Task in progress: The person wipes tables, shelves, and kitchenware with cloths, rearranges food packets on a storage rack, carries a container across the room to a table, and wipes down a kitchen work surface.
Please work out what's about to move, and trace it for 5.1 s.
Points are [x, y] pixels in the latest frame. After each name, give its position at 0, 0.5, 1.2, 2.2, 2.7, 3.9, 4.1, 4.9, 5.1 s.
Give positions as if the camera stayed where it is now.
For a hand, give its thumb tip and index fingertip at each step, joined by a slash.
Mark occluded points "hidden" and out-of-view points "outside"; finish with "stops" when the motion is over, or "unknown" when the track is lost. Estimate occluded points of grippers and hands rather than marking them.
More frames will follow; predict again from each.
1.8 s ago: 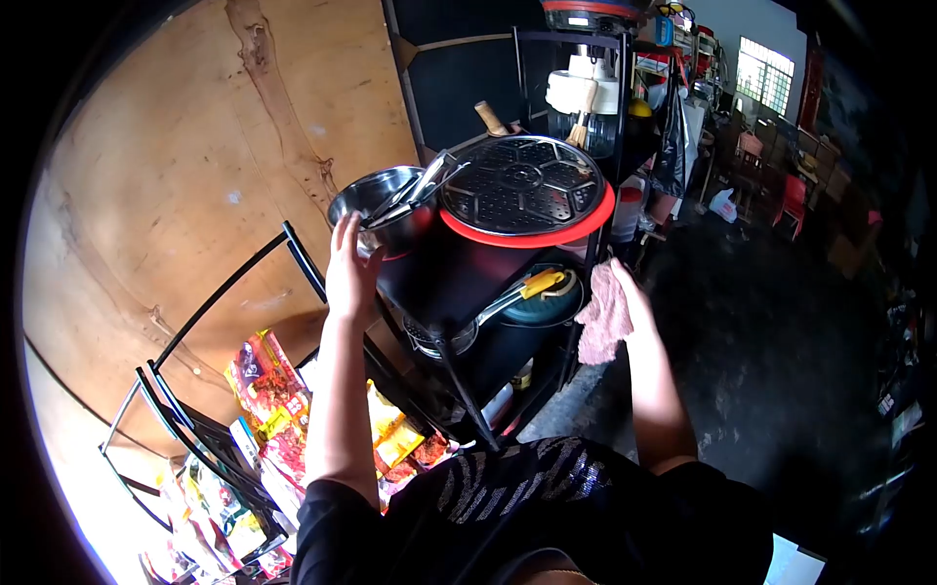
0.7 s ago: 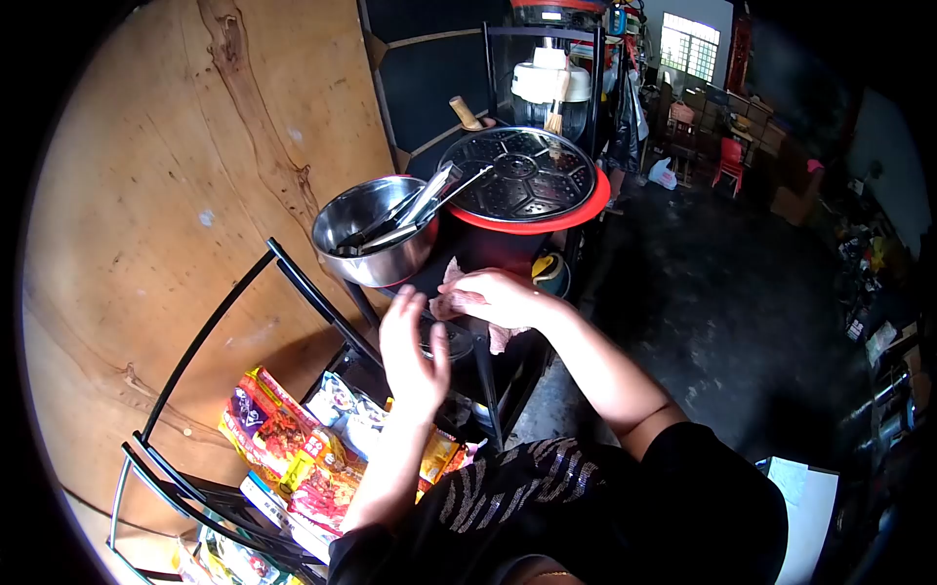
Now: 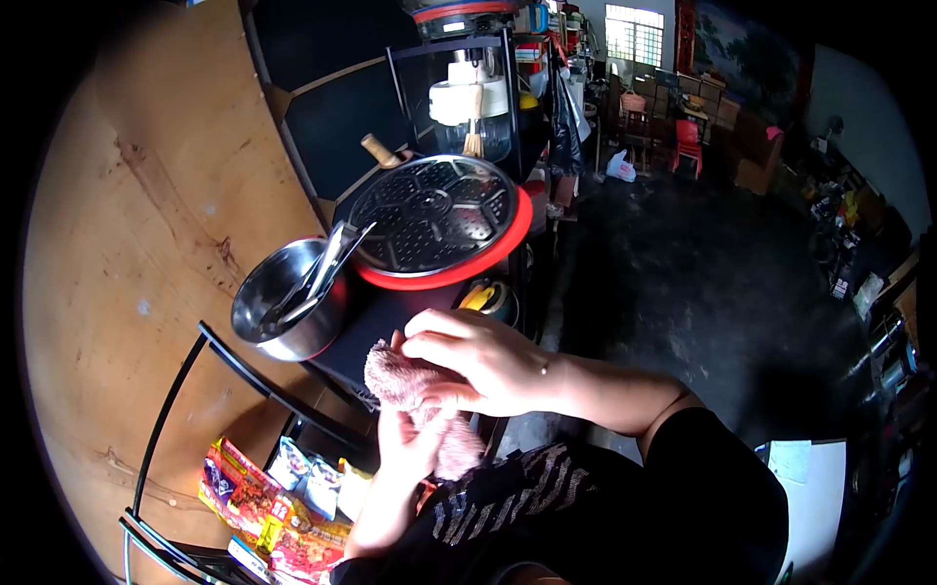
pink cloth: [417, 398] [408, 330] [433, 317] [414, 301] [502, 264] [571, 266] [574, 246] [562, 239] [551, 255]
dark mortar with wooden pestle: [392, 164] [392, 164] [390, 165] [526, 68] [567, 18] [578, 65] [577, 105] [590, 174] [591, 178]
left hand: [452, 407]/[414, 360] [422, 346]/[380, 317] [452, 317]/[421, 296] [439, 276]/[374, 277] [491, 222]/[450, 236] [577, 255]/[557, 273] [579, 238]/[553, 244] [557, 230]/[544, 238] [543, 245]/[537, 250]
right hand: [425, 387]/[415, 349] [417, 131]/[425, 130] [381, 181]/[393, 162] [523, 51]/[516, 53] [560, 5]/[563, 4] [580, 54]/[565, 48] [580, 104]/[565, 92] [591, 177]/[579, 156] [593, 181]/[581, 159]

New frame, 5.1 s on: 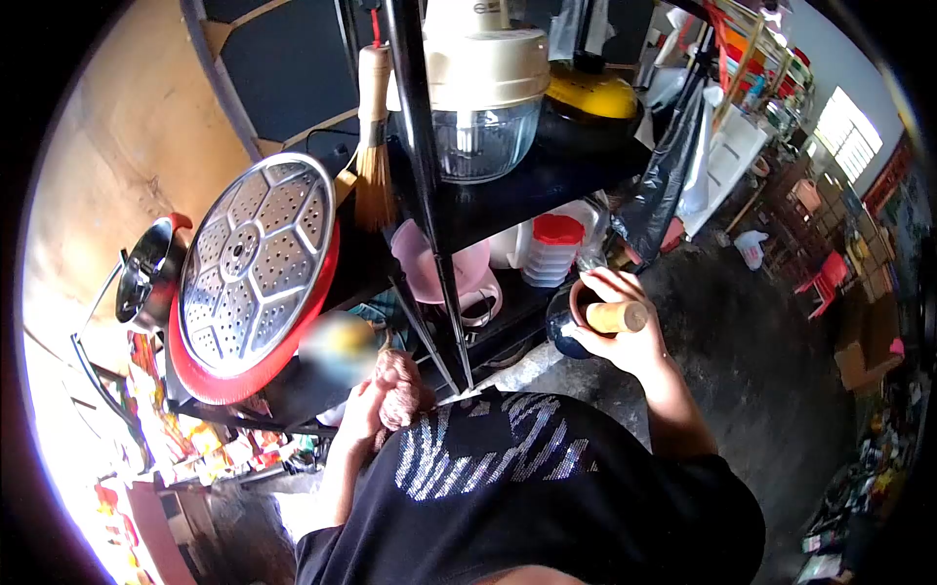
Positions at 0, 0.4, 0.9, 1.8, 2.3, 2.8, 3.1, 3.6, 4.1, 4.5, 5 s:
pink cloth: [400, 388] [473, 359] [577, 326] [489, 491] outside outside [395, 561] [441, 464] [510, 381] [490, 410] [479, 432]
dark mortar with wooden pestle: [581, 319] [617, 287] [647, 251] [444, 432] [304, 401] [304, 387] [302, 378] stops
clear tiered container with red lid: [552, 250] [552, 250] [552, 250] [552, 250] [552, 250] [552, 250] [552, 250] [552, 250] [548, 249] [551, 252] [590, 273]
left hand: [387, 374]/[404, 361] [478, 344]/[495, 296] [574, 306]/[588, 293] [449, 475]/[442, 452] outside/[386, 567] [368, 580]/[370, 563] [364, 548]/[367, 530] [418, 442]/[424, 423] [493, 353]/[496, 342] [467, 387]/[468, 373] [465, 400]/[469, 383]
right hand: [575, 330]/[587, 278] [617, 303]/[633, 244] [657, 271]/[648, 218] [459, 456]/[425, 432] [300, 416]/[282, 392] [302, 404]/[290, 379] [318, 414]/[298, 374] [556, 279]/[557, 266] [562, 255]/[563, 215] [568, 267]/[568, 221] [620, 286]/[640, 241]

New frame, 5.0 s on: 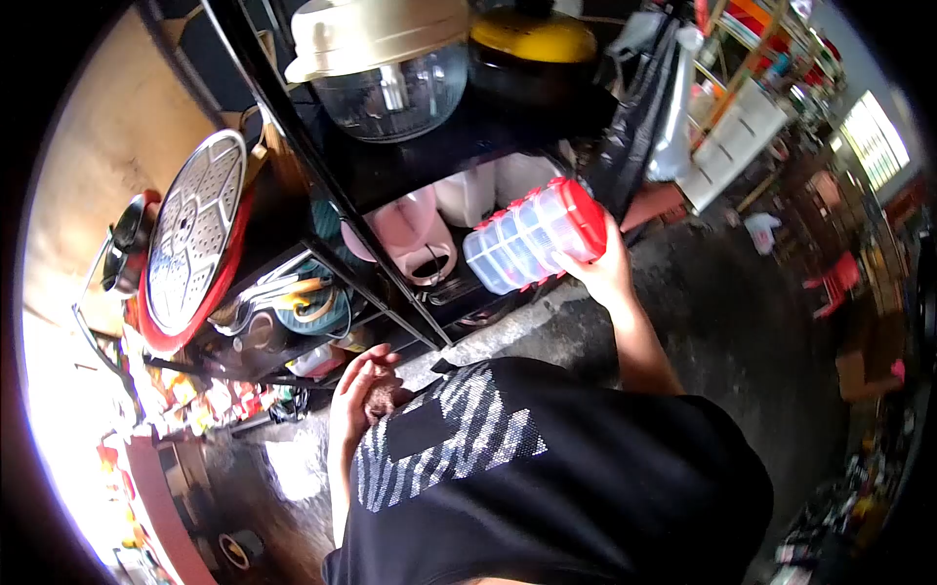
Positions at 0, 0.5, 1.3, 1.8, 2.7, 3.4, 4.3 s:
pink cloth: [384, 398] [492, 412] hidden hidden [828, 233] [842, 217] [854, 218]
clear tiered container with red lid: [534, 237] [577, 346] [728, 302] [804, 289] [844, 266] [855, 256] [870, 258]
left hand: [368, 364]/[382, 347] [516, 395]/[516, 344] [721, 336]/[699, 311] [795, 273]/[789, 267] [834, 233]/[829, 234] [846, 214]/[842, 217] [857, 214]/[854, 217]
right hand: [558, 255]/[589, 205] [617, 390]/[653, 328] [778, 352]/[781, 301] [817, 294]/[820, 284] [849, 267]/[852, 263] [857, 251]/[860, 253] [871, 251]/[873, 257]

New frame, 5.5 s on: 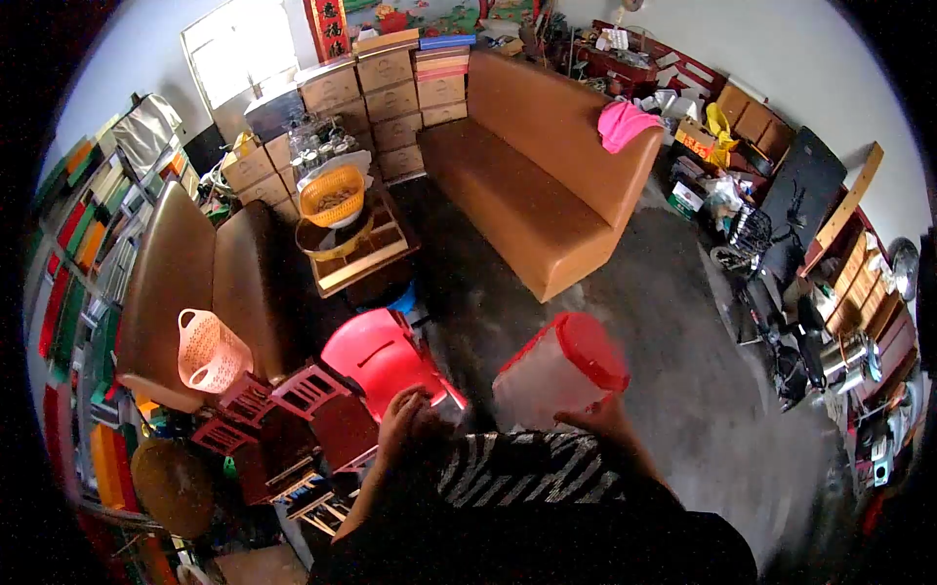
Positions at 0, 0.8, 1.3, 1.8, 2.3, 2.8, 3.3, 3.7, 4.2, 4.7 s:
pink cloth: [429, 426] [456, 168] [430, 124] [410, 108] [377, 107] [360, 108] hidden hidden hidden hidden
clear tiered container with red lid: [561, 374] [493, 135] [443, 105] [422, 94] [387, 86] [331, 97] [323, 106] [361, 98] [366, 120] [332, 111]
left hand: [415, 402]/[423, 391] [456, 153]/[450, 150] [435, 118]/[425, 117] [415, 103]/[404, 107] [376, 103]/[368, 108] [357, 105]/[351, 112] [360, 104]/[353, 112] [357, 103]/[352, 112] [367, 116]/[364, 122] [360, 115]/[356, 124]
right hand: [558, 419]/[568, 381] [500, 148]/[497, 140] [447, 107]/[446, 101] [428, 98]/[425, 92] [392, 90]/[391, 85] [339, 101]/[334, 94] [332, 109]/[324, 102] [366, 96]/[357, 101] [368, 117]/[364, 123] [337, 109]/[337, 114]

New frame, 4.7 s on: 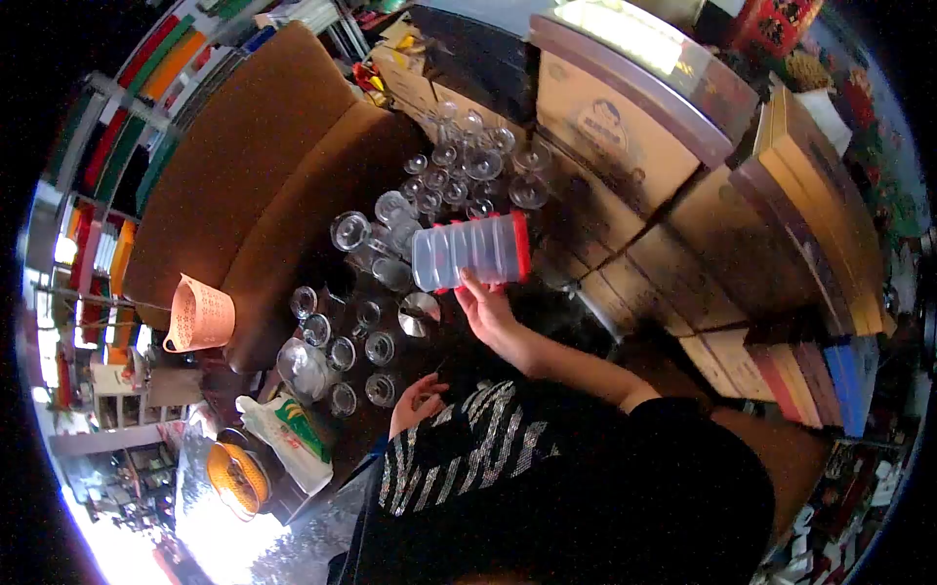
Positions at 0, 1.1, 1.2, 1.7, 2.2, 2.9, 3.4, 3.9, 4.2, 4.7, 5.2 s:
clear tiered container with red lid: [470, 252] [447, 257] [458, 256] [548, 294] [558, 304] [522, 292] [522, 276] [513, 269] [513, 267] hidden hidden
left hand: [437, 395]/[435, 375] [416, 393]/[415, 372] [420, 390]/[419, 369] [464, 371]/[464, 350] [501, 300]/[502, 290] [489, 303]/[490, 295] [491, 304]/[491, 296] [489, 303]/[486, 296] [495, 304]/[494, 295] [514, 337]/[512, 317] [389, 499]/[390, 490]
right hand: [468, 274]/[478, 266] [467, 255]/[459, 267] [476, 258]/[466, 265] [544, 325]/[552, 313] [530, 324]/[547, 308] [500, 313]/[509, 311] [502, 256]/[501, 257] [503, 259]/[501, 266] [506, 309]/[506, 320] [596, 347]/[600, 354] [455, 363]/[453, 361]

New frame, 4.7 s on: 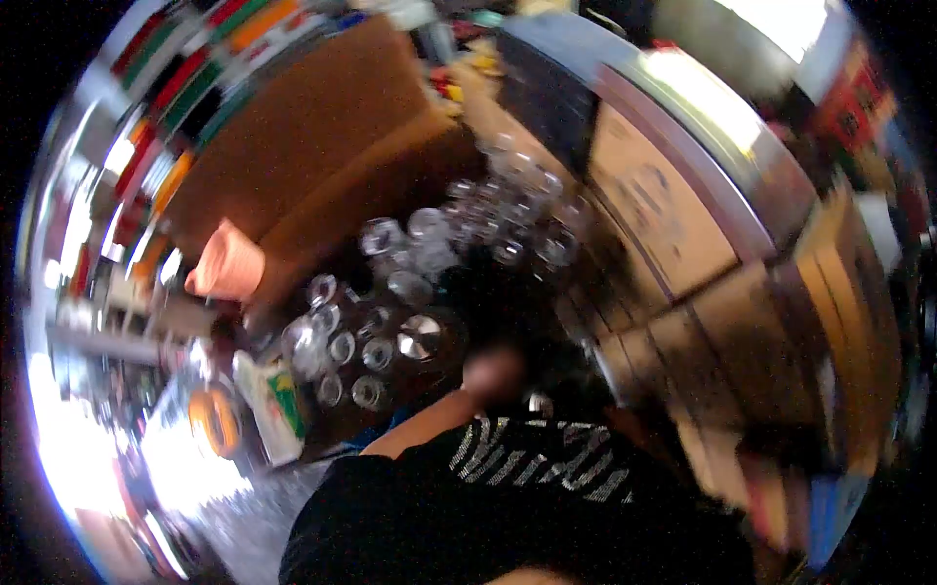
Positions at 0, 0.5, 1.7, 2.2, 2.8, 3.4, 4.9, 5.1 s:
pink cloth: hidden [367, 496] outside outside outside outside [139, 541] [132, 528]
left hand: [509, 382]/[513, 362] [341, 492]/[345, 484] outside outside outside outside [140, 546]/[139, 544] [133, 533]/[131, 529]
right hand: [591, 413]/[593, 421] [438, 392]/[438, 389] [210, 543]/[214, 544] [206, 567]/[210, 568] [190, 535]/[192, 533] [181, 561]/[183, 559] [140, 525]/[141, 524] [136, 514]/[136, 513]

